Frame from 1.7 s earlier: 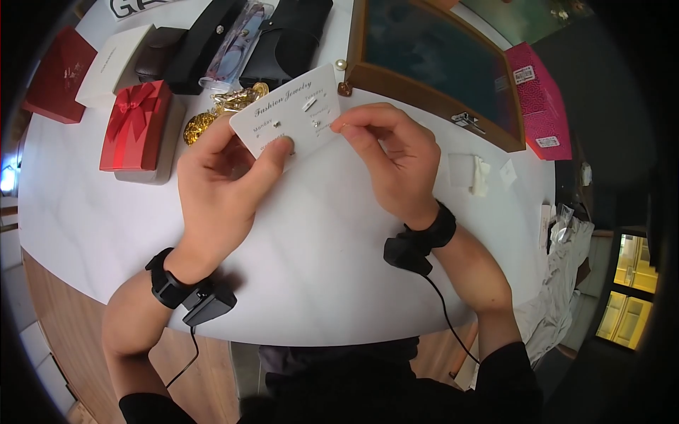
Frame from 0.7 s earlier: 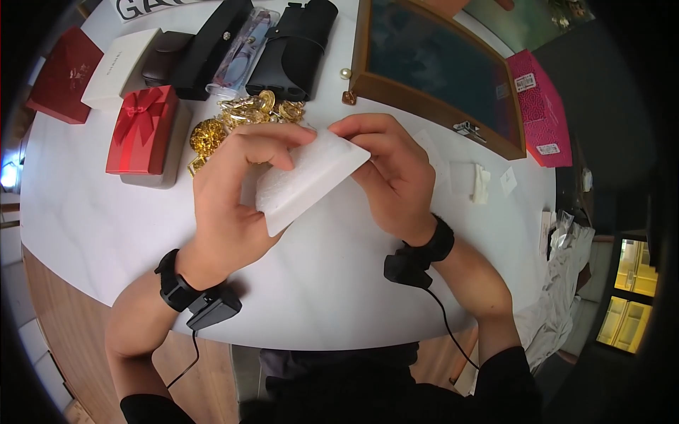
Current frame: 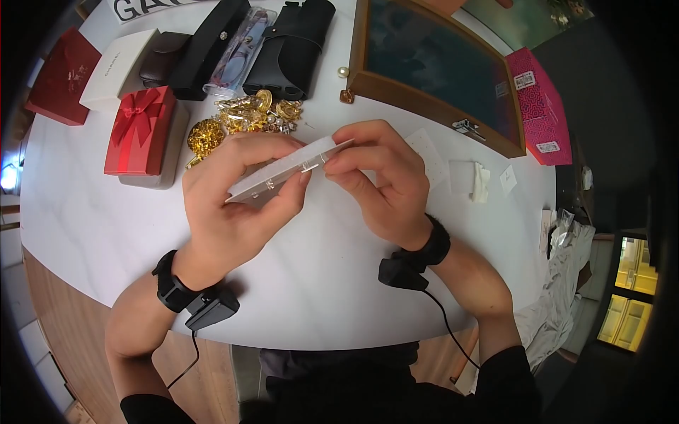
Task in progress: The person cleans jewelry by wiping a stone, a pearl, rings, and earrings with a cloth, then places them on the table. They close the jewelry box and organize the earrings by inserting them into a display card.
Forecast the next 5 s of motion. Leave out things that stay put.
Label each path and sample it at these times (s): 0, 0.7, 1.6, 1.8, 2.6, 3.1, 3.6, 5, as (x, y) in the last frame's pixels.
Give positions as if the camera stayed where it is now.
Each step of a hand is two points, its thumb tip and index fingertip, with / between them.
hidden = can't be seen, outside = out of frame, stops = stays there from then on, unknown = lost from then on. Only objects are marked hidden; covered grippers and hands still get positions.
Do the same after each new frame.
white earring display card: (289, 172) (292, 174) (324, 234) (320, 255) (319, 261) (318, 261) (310, 229) (289, 169)
round crystal stud earring: (323, 162) (323, 171) hidden hidden hidden hidden hidden (336, 187)
left hand: (299, 177)/(290, 150) (299, 175)/(296, 153) (304, 233)/(325, 222) (303, 242)/(323, 250) (306, 241)/(333, 248) (307, 245)/(332, 247) (314, 221)/(320, 196) (308, 185)/(298, 154)
right hand: (330, 173)/(332, 165) (328, 175)/(330, 165) (344, 207)/(349, 194) (352, 222)/(350, 218) (351, 221)/(363, 224) (350, 222)/(361, 223) (333, 198)/(364, 187) (337, 187)/(346, 182)

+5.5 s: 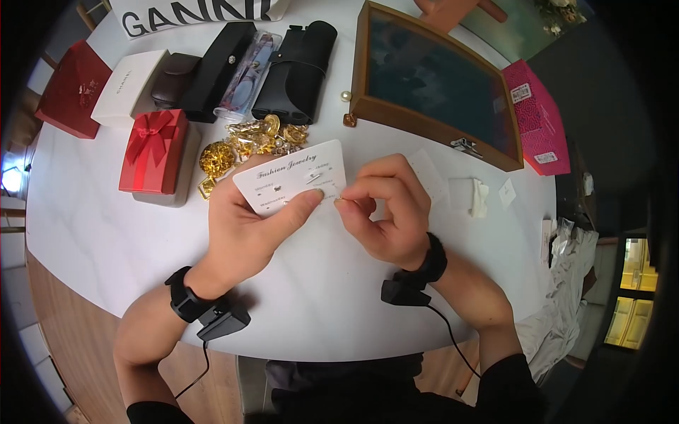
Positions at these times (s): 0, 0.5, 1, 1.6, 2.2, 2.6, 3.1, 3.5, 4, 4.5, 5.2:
white earring display card: (293, 180) (295, 185) (300, 192) (294, 182) (296, 183) (346, 272) (350, 251) (349, 240) (342, 227) (338, 223) (322, 192)
round crystal stud earring: (336, 198) (335, 189) (335, 188) (332, 189) (336, 188) (355, 223) (377, 265) (380, 249) (375, 232) (368, 232) (354, 199)
left hand: (314, 200)/(307, 172) (315, 202)/(307, 175) (312, 201)/(309, 181) (313, 203)/(308, 177) (320, 210)/(317, 174) (343, 295)/(358, 260) (332, 279)/(357, 235) (314, 269)/(350, 221) (318, 242)/(343, 208) (329, 219)/(346, 208) (314, 211)/(316, 176)
right hand: (340, 201)/(349, 195) (338, 195)/(345, 189) (335, 190)/(348, 181) (335, 194)/(348, 190) (340, 191)/(354, 189) (372, 144)/(365, 146) (329, 164)/(320, 152) (331, 166)/(334, 162) (354, 144)/(353, 146) (365, 135)/(362, 131) (374, 129)/(365, 121)

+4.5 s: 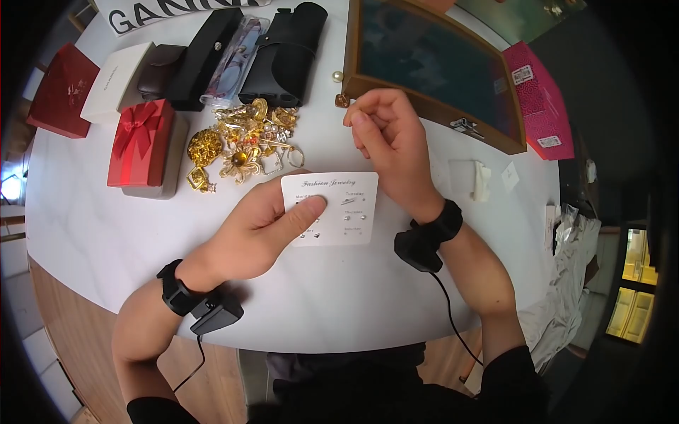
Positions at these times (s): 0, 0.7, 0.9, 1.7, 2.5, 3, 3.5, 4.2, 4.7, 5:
white earring display card: (330, 209) (311, 176) (318, 177) (302, 172) (297, 173) (298, 174) (299, 174) (324, 171) (325, 179) (329, 178)
round crystal stud earring: (363, 217) (346, 182) (347, 189) hidden hidden hidden hidden (349, 193) hidden hidden
silver heart stud earring: hidden hidden hidden (320, 168) (315, 167) (315, 168) (313, 168) (297, 158) hidden hidden
left hand: (319, 204)/(338, 192) (303, 197)/(305, 159) (302, 191)/(299, 150) (306, 184)/(304, 154) (296, 179)/(296, 157) (296, 183)/(294, 160) (296, 184)/(296, 164) (293, 174)/(288, 156) (294, 172)/(289, 163) (299, 180)/(290, 167)
right hand: (357, 114)/(354, 111) (367, 108)/(357, 100) (365, 111)/(363, 97) (331, 171)/(357, 153) (326, 173)/(346, 155) (326, 170)/(345, 145) (324, 171)/(340, 139) (339, 154)/(336, 149) (341, 166)/(337, 158) (325, 181)/(333, 159)

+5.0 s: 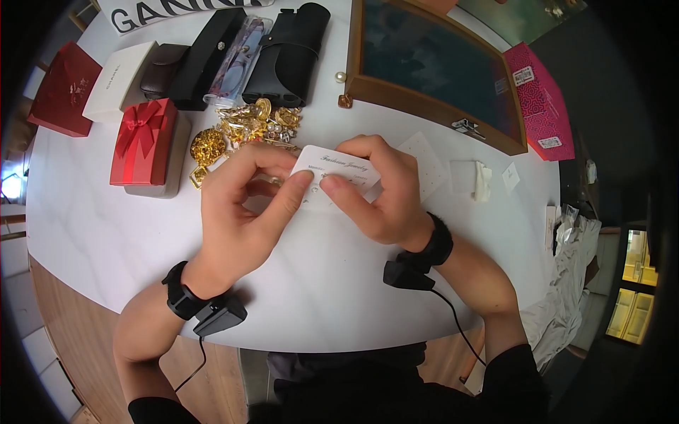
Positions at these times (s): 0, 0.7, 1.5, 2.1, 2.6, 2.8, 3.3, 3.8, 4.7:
white earring display card: (333, 178) (331, 176) (333, 168) (248, 89) (244, 84) (247, 88) (253, 93) (398, 303) (255, 84)
large pearl earring: hidden hidden hidden (279, 181) (279, 181) (279, 181) (279, 181) (287, 209) (301, 257)
silver heart stud earring: hidden hidden (304, 160) (211, 111) (207, 104) (210, 106) (217, 110) stops
left hand: (304, 180)/(295, 167) (303, 184)/(292, 171) (301, 173)/(295, 156) (220, 129)/(211, 109) (216, 121)/(213, 106) (219, 121)/(212, 109) (225, 125)/(216, 112) (355, 295)/(360, 283) (238, 125)/(225, 109)
right hand: (330, 182)/(338, 160) (329, 176)/(337, 162) (341, 169)/(340, 153) (334, 155)/(327, 144) (326, 173)/(307, 171) (327, 166)/(313, 163) (334, 159)/(321, 150) (336, 151)/(330, 150) (312, 252)/(305, 248)

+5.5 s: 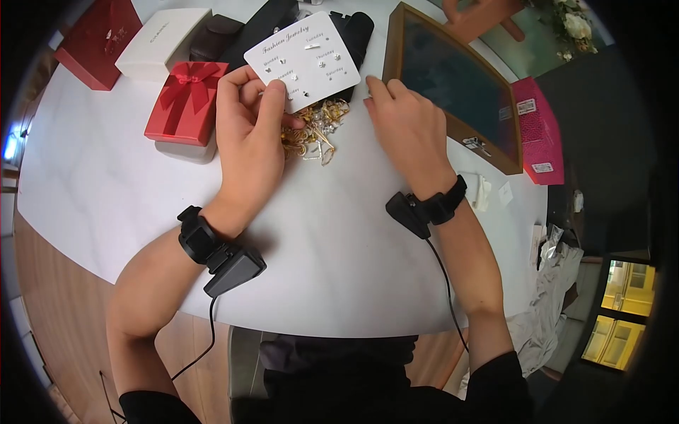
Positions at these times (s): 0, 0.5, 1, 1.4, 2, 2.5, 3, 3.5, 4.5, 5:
white earring display card: (302, 63) (314, 66) (326, 76) (329, 78) (335, 87) (335, 90) (336, 96) (339, 92) (335, 93) (328, 89)
large pearl earring: (366, 149) (385, 96) stops
round crystal stud earring: (337, 57) (347, 60) (359, 74) (363, 76) (368, 88) (367, 92) (368, 102) (371, 98) (366, 97) (357, 86)
silver heart stud earring: (267, 70) (280, 72) (293, 79) (297, 81) (304, 84) (303, 84) (306, 88) (309, 88) (305, 87) (295, 90)
left hand: (277, 83)/(268, 73) (296, 95)/(281, 73) (303, 103)/(292, 78) (308, 105)/(295, 79) (312, 109)/(300, 82) (312, 112)/(298, 81) (316, 117)/(304, 80) (321, 116)/(306, 81) (318, 115)/(306, 86) (318, 112)/(299, 81)
right hand: (382, 107)/(378, 101) (358, 138)/(350, 125) (361, 131)/(359, 121) (357, 137)/(352, 124) (353, 140)/(351, 134) (367, 129)/(377, 127) (385, 118)/(386, 107) (369, 146)/(362, 137) (363, 146)/(346, 121) (366, 130)/(368, 125)

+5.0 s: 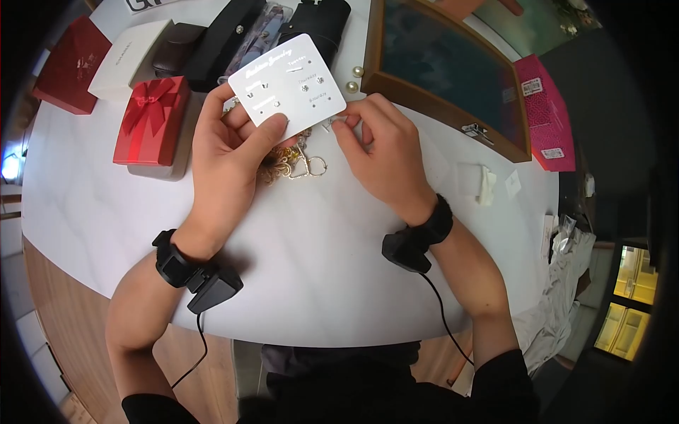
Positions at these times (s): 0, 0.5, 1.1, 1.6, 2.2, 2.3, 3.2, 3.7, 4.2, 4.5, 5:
white earring display card: (287, 87) (293, 92) (290, 92) (290, 93) (289, 96) (288, 96) (291, 102) (293, 102) (299, 104) stops
round crystal stud earring: (320, 79) (328, 92) (324, 86) (325, 92) (325, 93) (324, 95) (328, 97) (331, 97) (337, 104) hidden hidden
silver heart stud earring: (250, 94) (256, 99) (257, 95) (255, 97) (255, 101) (255, 101) (261, 108) (263, 110) (272, 111) (276, 113) (268, 108)
tiny silver stud earring: (332, 121) (341, 114) (353, 105) (356, 108) (334, 127) (329, 129) (331, 125) (328, 125) (327, 124) (325, 131) (325, 130)
left hand: (276, 116)/(258, 83) (283, 125)/(268, 87) (282, 118)/(272, 91) (279, 112)/(273, 95) (280, 115)/(273, 98) (279, 114)/(272, 97) (285, 119)/(277, 96) (289, 120)/(280, 98) (293, 124)/(286, 103) stops
right hand: (342, 126)/(344, 120) (340, 124)/(347, 117) (352, 110)/(358, 105) (351, 114)/(355, 106) (340, 131)/(344, 123) (339, 131)/(341, 123) (340, 128)/(342, 122) (334, 133)/(336, 129) (335, 127)/(337, 123) (334, 130)/(339, 122) (337, 133)/(342, 119)

